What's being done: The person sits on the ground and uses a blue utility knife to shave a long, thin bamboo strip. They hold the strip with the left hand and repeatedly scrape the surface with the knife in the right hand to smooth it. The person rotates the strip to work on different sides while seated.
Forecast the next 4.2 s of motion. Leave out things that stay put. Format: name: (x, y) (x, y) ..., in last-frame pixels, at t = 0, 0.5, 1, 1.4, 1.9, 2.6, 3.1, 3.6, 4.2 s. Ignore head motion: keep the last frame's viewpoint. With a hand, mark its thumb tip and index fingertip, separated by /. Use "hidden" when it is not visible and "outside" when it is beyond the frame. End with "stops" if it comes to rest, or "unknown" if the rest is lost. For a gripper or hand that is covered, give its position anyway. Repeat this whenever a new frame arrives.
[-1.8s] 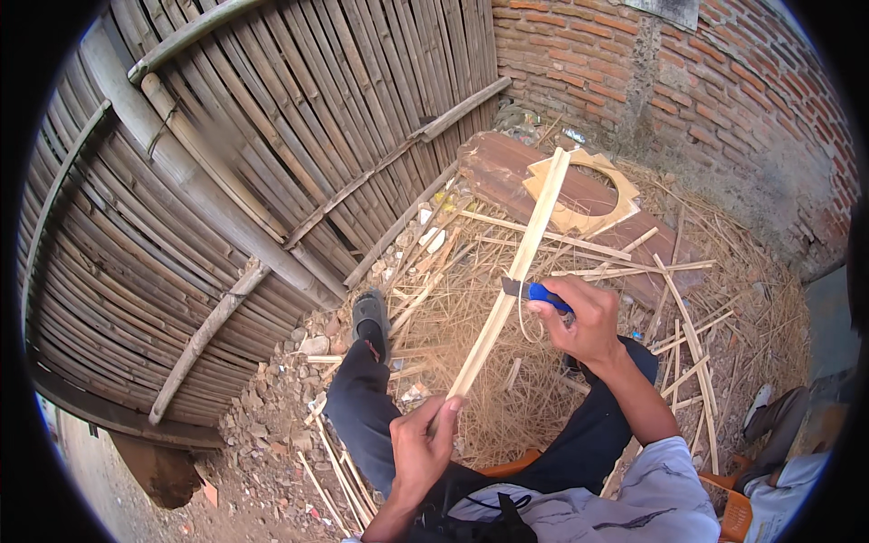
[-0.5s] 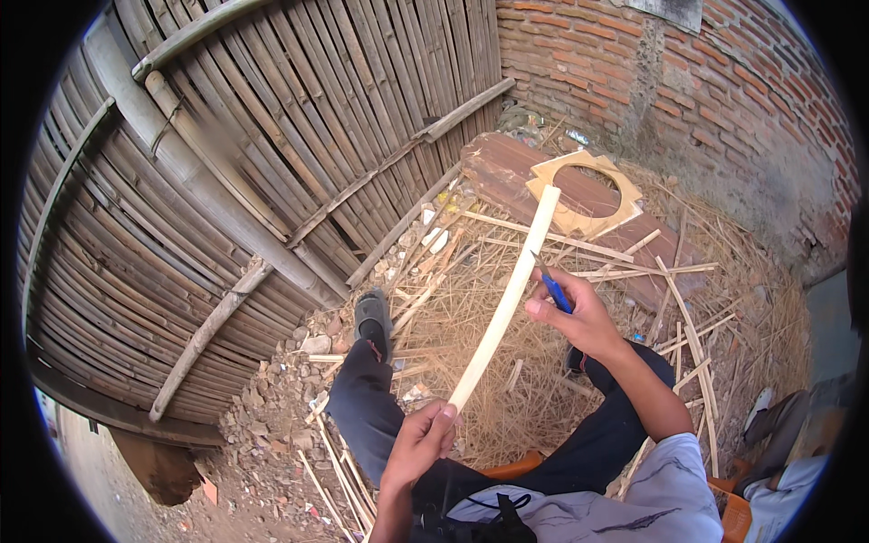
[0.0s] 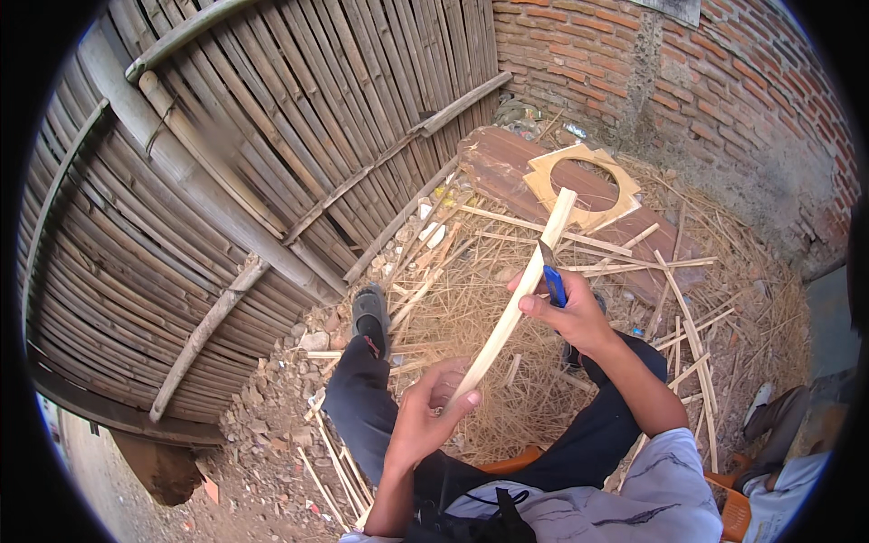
long pale bamboo strip: (511, 315) (500, 286) (509, 281) (506, 292) (480, 341) (490, 288) (482, 335) (467, 322) (490, 286)
blue utility knife: (553, 278) (546, 290) (509, 334) (521, 315) (610, 225) (491, 350) (547, 265) (531, 290) (487, 354)
left hand: (474, 391)/(465, 363) (473, 364)/(464, 345) (477, 367)/(464, 346) (475, 375)/(467, 355) (444, 421)/(446, 404) (465, 380)/(461, 358) (449, 416)/(450, 399) (439, 403)/(450, 391) (467, 375)/(473, 367)
right hand: (519, 302)/(510, 288) (533, 302)/(539, 286) (501, 349)/(513, 325) (512, 332)/(523, 311) (599, 221)/(601, 219) (485, 367)/(494, 344) (542, 269)/(553, 255) (523, 300)/(531, 293) (483, 371)/(494, 347)

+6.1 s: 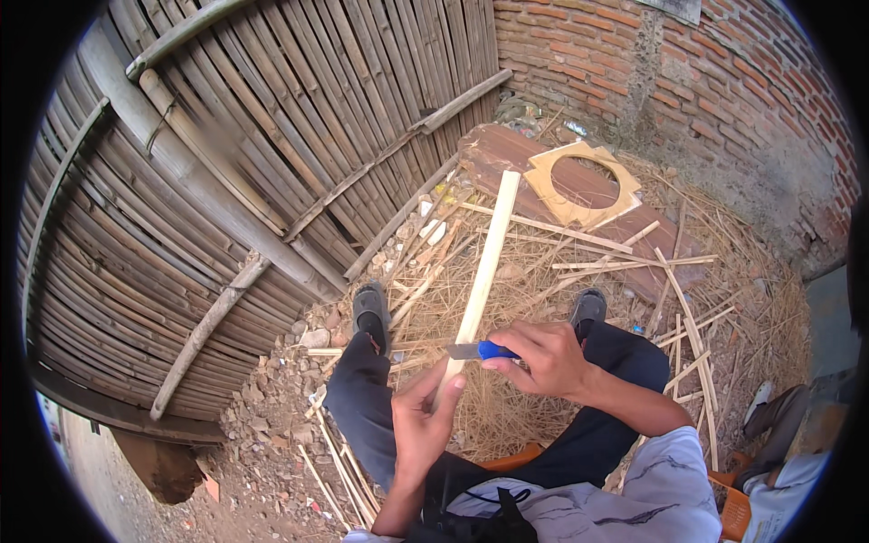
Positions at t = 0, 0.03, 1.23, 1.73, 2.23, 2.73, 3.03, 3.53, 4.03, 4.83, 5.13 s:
long pale bamboo strip: (482, 282) (483, 283) (486, 296) (489, 289) (478, 345) (486, 293) (485, 294) (481, 344) (475, 299) (491, 321) (485, 346)
blue utility knife: (487, 350) (487, 352) (494, 342) (488, 351) (604, 220) (486, 349) (485, 350) (577, 236) (494, 344) (539, 284) (614, 223)
left hand: (460, 377)/(452, 354) (461, 378)/(453, 354) (462, 388)/(451, 366) (465, 379)/(450, 358) (450, 417)/(438, 398) (463, 381)/(447, 364) (462, 379)/(447, 363) (450, 417)/(437, 403) (453, 391)/(453, 376) (457, 404)/(468, 392) (445, 424)/(459, 413)
right hand: (485, 364)/(493, 340) (484, 366)/(493, 341) (491, 354)/(501, 332) (484, 365)/(497, 342) (582, 231)/(590, 224) (484, 364)/(493, 343) (483, 364)/(491, 344) (566, 245)/(576, 237) (489, 356)/(497, 334) (526, 303)/(539, 285) (596, 230)/(603, 227)

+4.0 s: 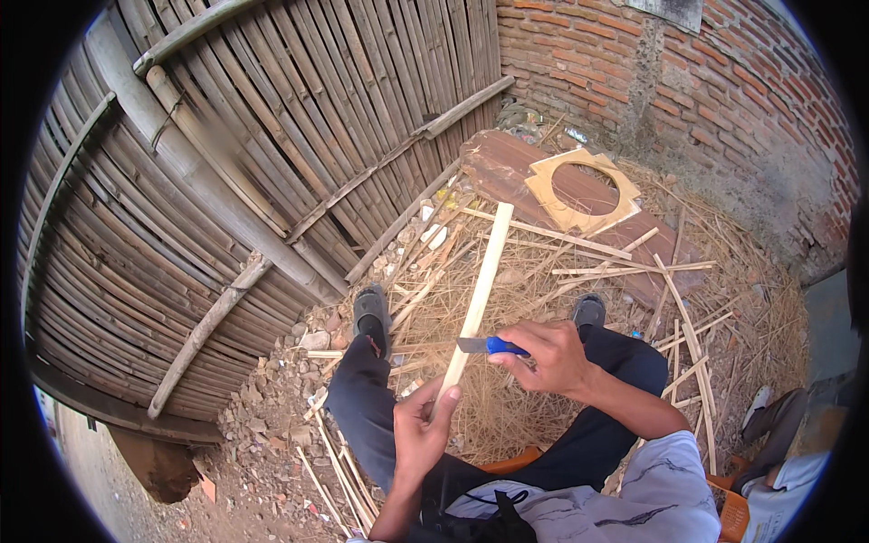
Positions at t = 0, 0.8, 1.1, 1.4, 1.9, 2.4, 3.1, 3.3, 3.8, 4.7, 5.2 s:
long pale bamboo strip: (478, 301) (494, 323) (488, 347) (485, 308) (497, 292) (493, 340) (494, 291) (498, 306) (445, 323) (488, 293) (491, 287)
blue utility knife: (497, 345) (542, 287) (616, 227) (508, 330) (492, 353) (593, 236) (491, 354) (536, 292) (528, 363) (489, 359) (500, 345)
left hand: (455, 392)/(455, 378) (460, 405)/(470, 393) (448, 425)/(462, 414) (452, 391)/(473, 385) (466, 382)/(475, 396) (457, 416)/(465, 404) (468, 380)/(465, 365) (469, 394)/(465, 379) (425, 398)/(419, 389) (466, 386)/(458, 377) (468, 387)/(460, 382)
right hand: (492, 357)/(500, 335) (529, 305)/(542, 288) (598, 235)/(605, 231) (505, 341)/(515, 322) (490, 367)/(498, 345) (579, 243)/(587, 239) (489, 367)/(496, 346) (524, 307)/(534, 289) (533, 368)/(537, 349) (484, 375)/(495, 348) (495, 357)/(508, 333)

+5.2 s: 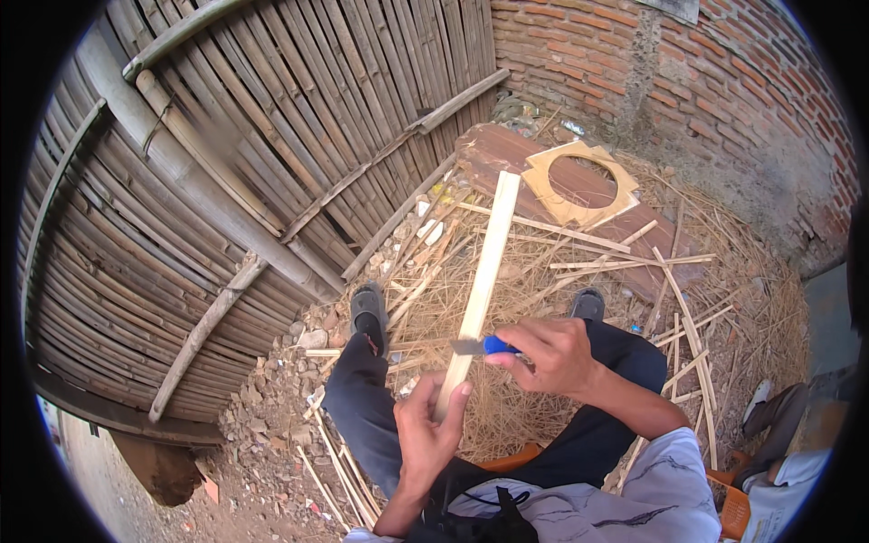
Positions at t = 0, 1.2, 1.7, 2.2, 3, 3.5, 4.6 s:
long pale bamboo strip: (485, 285) (475, 319) (488, 347) (481, 332) (468, 372) (471, 345) (465, 342)
blue utility knife: (494, 345) (552, 278) (551, 287) (483, 360) (578, 231) (490, 341) (484, 356)
left hand: (463, 387)/(455, 383) (462, 396)/(468, 396) (460, 373)/(492, 388) (455, 377)/(472, 385) (441, 406)/(462, 411) (453, 390)/(459, 378) (453, 386)/(451, 367)
right hand: (489, 358)/(502, 333) (517, 287)/(520, 272) (512, 299)/(515, 287) (481, 377)/(491, 349) (563, 242)/(572, 233) (484, 355)/(494, 332) (481, 370)/(493, 346)

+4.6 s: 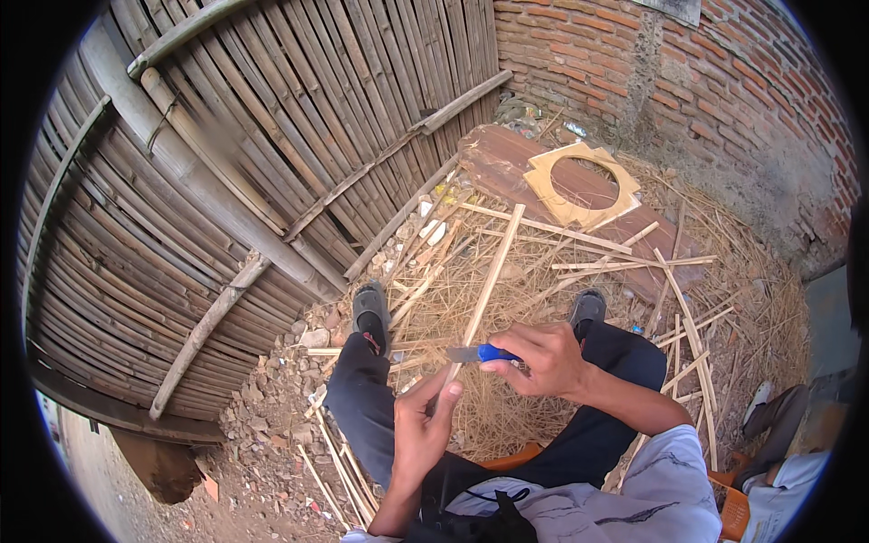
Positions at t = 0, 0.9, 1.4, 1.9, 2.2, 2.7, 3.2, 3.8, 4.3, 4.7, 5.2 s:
long pale bamboo strip: (468, 339) (467, 369) (484, 359) (496, 362) (495, 359) (471, 334) (500, 314) (547, 276) (531, 240) (526, 241) (519, 246)
blue utility knife: (487, 353) (622, 201) (545, 282) (567, 273) (578, 257) (580, 248) (554, 267) (592, 252) (515, 341) (505, 343) (503, 337)
left hand: (457, 384)/(455, 365) (445, 406)/(454, 401) (465, 372)/(486, 377) (466, 404)/(468, 387) (454, 443)/(457, 440) (431, 412)/(432, 426) (462, 365)/(464, 375) (470, 381)/(476, 397) (470, 369)/(484, 387) (469, 369)/(481, 391) (459, 375)/(466, 404)
right hand: (485, 367)/(496, 344) (601, 207)/(608, 207) (529, 289)/(517, 300) (539, 277)/(533, 285) (551, 257)/(546, 267) (554, 247)/(542, 242) (524, 277)/(519, 266) (580, 256)/(572, 258) (507, 358)/(517, 332) (499, 360)/(511, 334) (499, 352)/(510, 330)

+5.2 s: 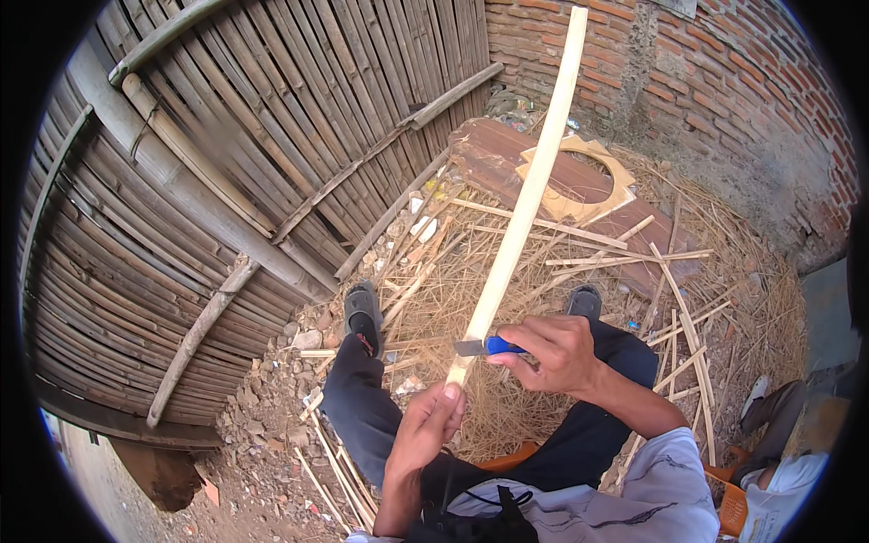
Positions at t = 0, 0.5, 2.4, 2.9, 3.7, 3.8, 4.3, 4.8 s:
long pale bamboo strip: (511, 248) (524, 295) (495, 249) (492, 252) (481, 296) (457, 283) (501, 261) (510, 263)
blue utility knife: (496, 345) (619, 217) (479, 367) (478, 354) (603, 176) (594, 197) (482, 370) (499, 350)
left hand: (451, 384)/(458, 412) (440, 421)/(441, 449) (449, 387)/(458, 414) (448, 386)/(453, 409) (423, 422)/(426, 447) (414, 411)/(421, 436) (456, 397)/(459, 400) (454, 406)/(450, 401)
right hand: (491, 361)/(502, 337) (598, 228)/(602, 225) (477, 381)/(485, 356) (478, 370)/(487, 347) (595, 176)/(600, 178) (585, 196)/(589, 195) (477, 387)/(485, 362) (496, 353)/(507, 330)

